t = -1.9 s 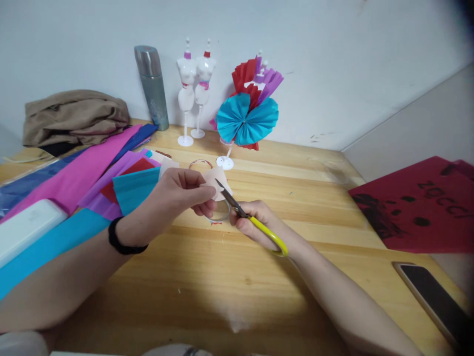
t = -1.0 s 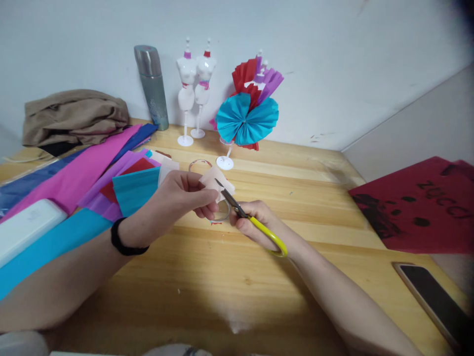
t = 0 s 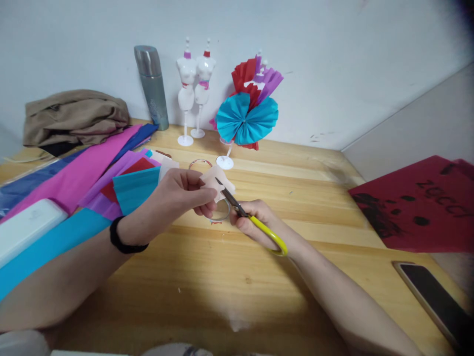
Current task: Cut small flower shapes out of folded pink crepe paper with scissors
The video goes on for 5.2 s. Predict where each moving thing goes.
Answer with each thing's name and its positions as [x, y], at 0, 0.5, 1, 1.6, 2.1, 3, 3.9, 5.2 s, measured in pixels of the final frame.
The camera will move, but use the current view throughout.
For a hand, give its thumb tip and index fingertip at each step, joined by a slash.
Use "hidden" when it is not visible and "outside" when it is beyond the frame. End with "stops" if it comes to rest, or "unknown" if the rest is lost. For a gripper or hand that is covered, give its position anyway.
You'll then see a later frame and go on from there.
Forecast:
left hand: [222, 194]/[217, 205] [224, 192]/[219, 203] [221, 189]/[218, 197] [224, 192]/[222, 201] [224, 191]/[221, 201] [228, 193]/[221, 201] [230, 201]/[224, 205] [223, 186]/[215, 195]

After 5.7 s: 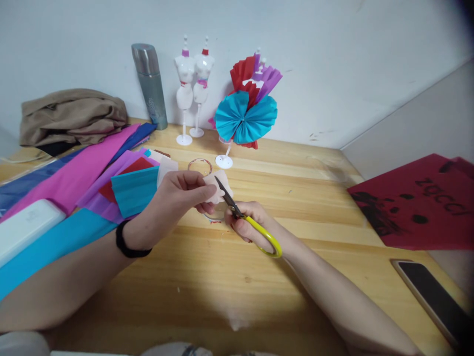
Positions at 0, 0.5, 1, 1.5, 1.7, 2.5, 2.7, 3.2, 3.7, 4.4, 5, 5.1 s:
left hand: [221, 188]/[215, 198] [223, 188]/[215, 199] [224, 189]/[213, 198] [223, 189]/[210, 199] [223, 189]/[210, 199] [219, 184]/[209, 196] [220, 185]/[210, 196] [216, 183]/[208, 194] [219, 177]/[212, 194] [219, 180]/[213, 193] [222, 185]/[213, 197] [222, 185]/[212, 197]

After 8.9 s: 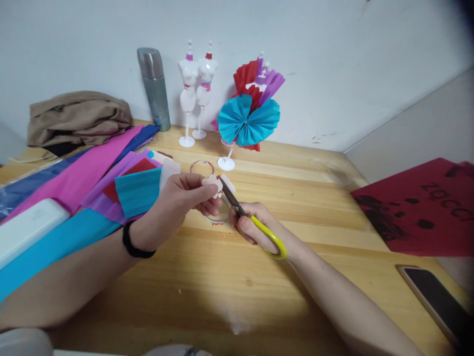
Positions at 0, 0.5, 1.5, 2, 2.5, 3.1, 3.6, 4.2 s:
left hand: [229, 187]/[219, 198] [227, 187]/[218, 199] [224, 185]/[214, 198] [223, 185]/[214, 199] [221, 183]/[213, 198] [216, 181]/[211, 199] [218, 187]/[211, 198] [219, 190]/[213, 199]
right hand: [237, 219]/[239, 231] [237, 220]/[241, 233] [237, 222]/[244, 233] [237, 225]/[246, 232] [236, 226]/[247, 234] [236, 228]/[249, 233] stops

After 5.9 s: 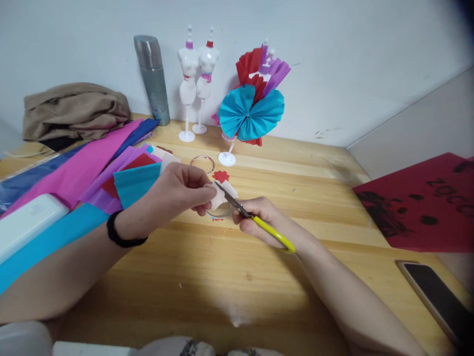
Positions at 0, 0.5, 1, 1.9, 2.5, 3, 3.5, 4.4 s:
small pale pink crepe paper piece: [220, 195] [219, 196] [221, 194] [223, 188] stops
left hand: [221, 194]/[212, 203] [220, 194]/[212, 205] [222, 192]/[213, 202] [226, 193]/[219, 203] [228, 191]/[218, 202] [226, 189]/[219, 199] stops

